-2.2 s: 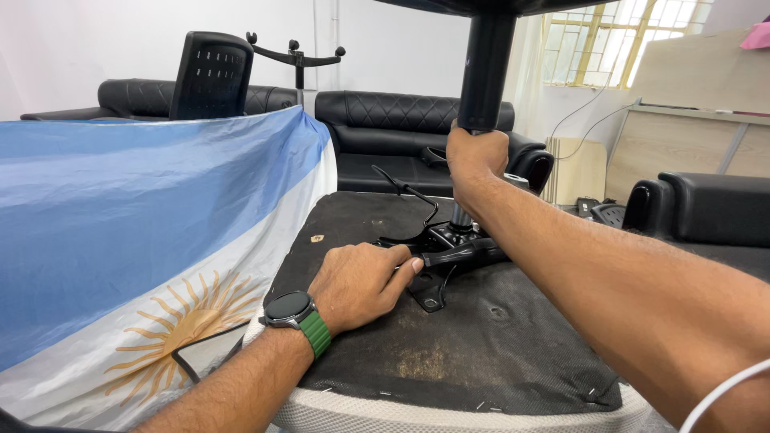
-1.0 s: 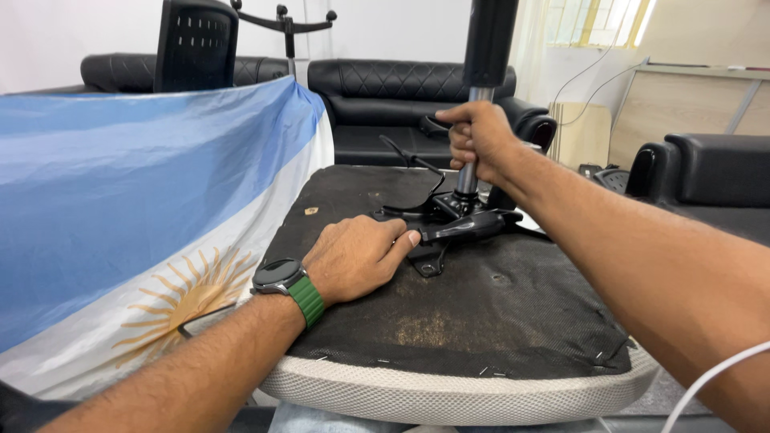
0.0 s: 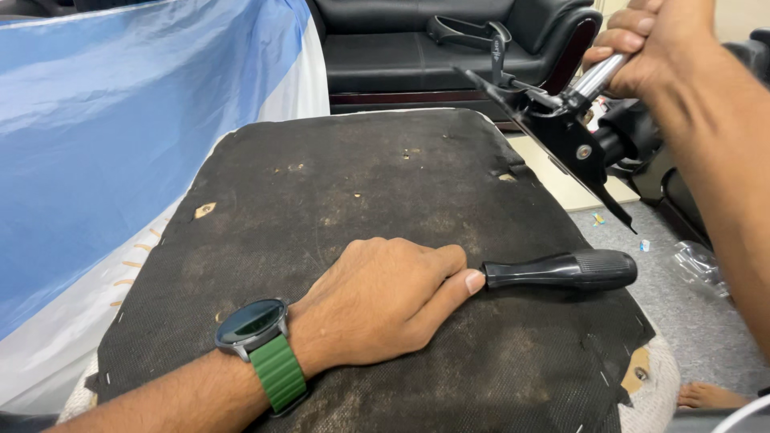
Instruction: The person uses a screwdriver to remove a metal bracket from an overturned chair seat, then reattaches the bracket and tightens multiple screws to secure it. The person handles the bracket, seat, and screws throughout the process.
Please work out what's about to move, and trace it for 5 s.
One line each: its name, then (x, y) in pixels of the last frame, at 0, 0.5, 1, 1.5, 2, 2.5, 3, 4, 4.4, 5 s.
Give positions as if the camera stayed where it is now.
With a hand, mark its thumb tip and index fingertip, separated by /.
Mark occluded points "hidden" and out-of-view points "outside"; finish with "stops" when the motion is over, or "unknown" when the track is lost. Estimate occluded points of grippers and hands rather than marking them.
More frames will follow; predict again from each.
black-handled screwdriver: (499, 275) (516, 256) (517, 249) (517, 246) (515, 250) (516, 251) (520, 256) (503, 283) (416, 269) (450, 271)
black metal bracket with chair column and base: (559, 138) (608, 131) (646, 152) (625, 175) (618, 183) (636, 185) (629, 179) (623, 197) stops
left hand: (474, 278)/(437, 304) (499, 259)/(460, 286) (499, 257)/(462, 283) (502, 247)/(464, 278) (498, 257)/(470, 279) (497, 258)/(467, 278) (499, 261)/(470, 284) (477, 288)/(439, 307) (407, 279)/(384, 285) (286, 276)/(279, 217)
right hand: outside/(666, 14) (677, 54)/(673, 78) (681, 136)/(671, 153) (659, 179)/(646, 194) (657, 216)/(641, 231) (661, 228)/(642, 244) (661, 215)/(637, 233) (647, 200)/(626, 208) (451, 303)/(449, 247) (468, 297)/(476, 260)

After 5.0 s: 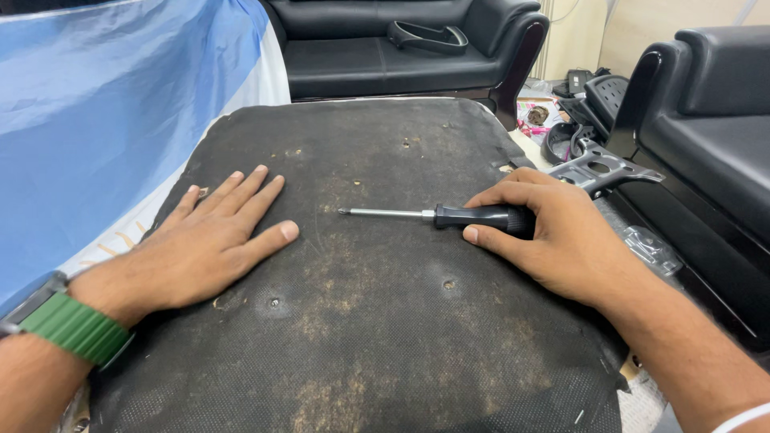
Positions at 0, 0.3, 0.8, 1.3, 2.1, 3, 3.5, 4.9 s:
black-handled screwdriver: (448, 216) (451, 190) (392, 161) (385, 139) (498, 112) (493, 98) (532, 112) (346, 158)
left hand: (292, 228)/(280, 179) (302, 325)/(295, 224) (308, 310)/(287, 217) (308, 347)/(300, 256) (371, 175)/(358, 141) (416, 164)/(400, 125) (457, 164)/(457, 129) (272, 316)/(260, 213)
right hand: (466, 237)/(471, 208) (472, 218)/(476, 191) (416, 131)/(433, 130) (403, 85)/(404, 130) (551, 67)/(515, 111) (508, 62)/(503, 87) (572, 74)/(531, 102) (346, 118)/(341, 146)

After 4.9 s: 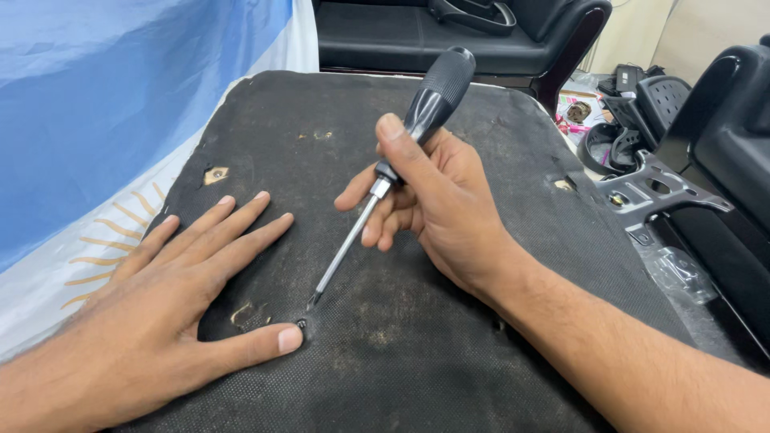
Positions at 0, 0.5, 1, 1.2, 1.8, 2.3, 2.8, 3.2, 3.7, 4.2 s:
black-handled screwdriver: (390, 171) (371, 185) (365, 188) (375, 179) (368, 173) (373, 171) (349, 132) (256, 84) (239, 97) (223, 120)
left hand: (280, 342)/(276, 223) (278, 342)/(279, 230) (278, 328)/(281, 228) (264, 318)/(288, 242) (184, 237)/(134, 210) (208, 170)/(211, 210) (213, 170)/(226, 195) (221, 178)/(222, 208) stops
right hand: (398, 123)/(384, 155) (366, 150)/(355, 156) (354, 162)/(349, 166) (372, 151)/(361, 156) (370, 141)/(357, 152) (369, 143)/(358, 158) (346, 98)/(342, 116) (263, 56)/(246, 85) (243, 73)/(234, 100) (222, 87)/(229, 101)

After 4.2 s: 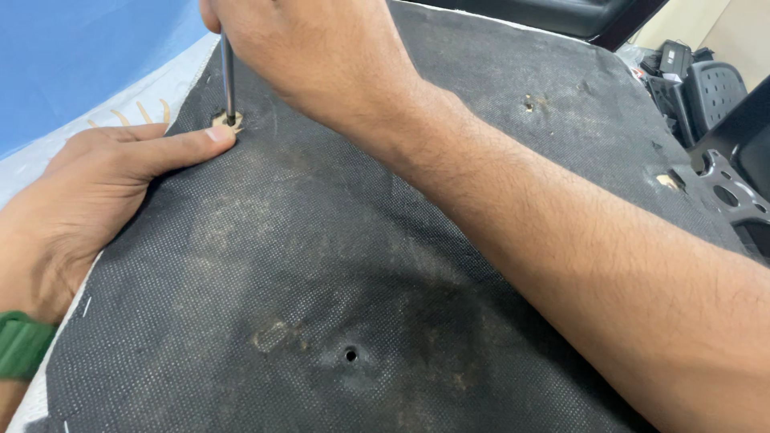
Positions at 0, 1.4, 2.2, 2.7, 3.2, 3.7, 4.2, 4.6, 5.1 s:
black-handled screwdriver: (226, 48) (299, 74) (79, 321) (142, 311) hidden hidden hidden hidden outside
left hand: (219, 136)/(221, 173) (161, 251)/(176, 282) (110, 363)/(146, 324) (111, 369)/(145, 321) (106, 361)/(139, 309) (107, 337)/(134, 281) (111, 326)/(134, 267) (112, 312)/(130, 253) (116, 323)/(133, 255)
right hand: outside/(237, 18) outside/(294, 22) unknown

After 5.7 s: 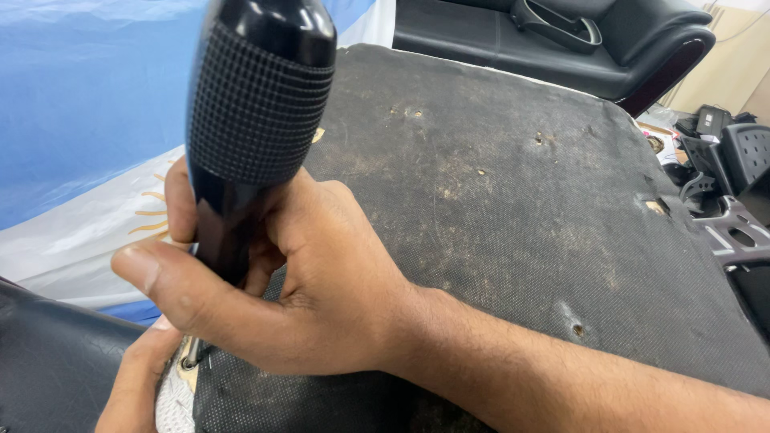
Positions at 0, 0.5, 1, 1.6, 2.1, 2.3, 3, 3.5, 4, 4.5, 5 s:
black-handled screwdriver: (229, 223) (226, 218) (214, 213) (295, 173) (486, 105) (557, 115) (701, 169) (640, 188) (675, 207) (686, 205) (709, 183)
left hand: (204, 288)/(213, 242) (200, 299)/(210, 247) (193, 314)/(204, 256) (191, 331)/(203, 265) (186, 342)/(206, 242) (279, 298)/(282, 195) (540, 325)/(509, 227) (544, 309)/(533, 228) (544, 305)/(532, 225) (547, 320)/(552, 252) (479, 335)/(459, 216)
right hand: (152, 269)/(203, 268) (141, 271)/(191, 257) (145, 275)/(194, 257) (219, 159)/(254, 177) (480, 36)/(468, 67) (564, 41)/(545, 94) (749, 94)/(682, 163) (645, 133)/(622, 163) (711, 186)/(647, 199) (727, 156)/(676, 187) (759, 152)/(702, 182)

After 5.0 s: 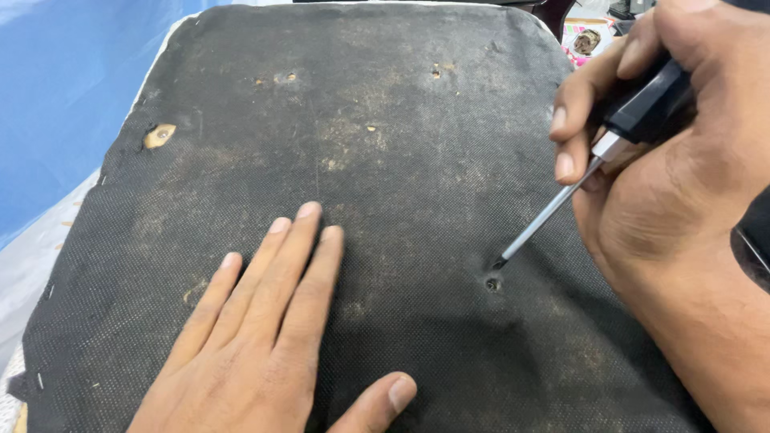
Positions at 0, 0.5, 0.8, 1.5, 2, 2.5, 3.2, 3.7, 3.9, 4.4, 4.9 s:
black-handled screwdriver: (644, 111) (626, 77) (618, 65) (613, 102) (611, 107) (604, 116) (615, 120) (607, 122) (607, 122) (598, 124) outside
left hand: (404, 386)/(339, 238) (422, 410)/(430, 306) (494, 412)/(470, 269) (315, 185)/(281, 120) (323, 177)/(283, 96) (310, 177)/(271, 115) (301, 173)/(268, 108) (321, 196)/(306, 120) (335, 198)/(320, 120) (453, 113)/(433, 76) (445, 119)/(422, 67)
right hand: (703, 54)/(634, 110) (697, 34)/(618, 76) (717, 27)/(619, 64) (721, 42)/(603, 69) (714, 52)/(594, 80) (698, 42)/(587, 91) (709, 38)/(586, 99) (695, 45)/(579, 100) (702, 41)/(583, 98) (691, 50)/(573, 101) outside

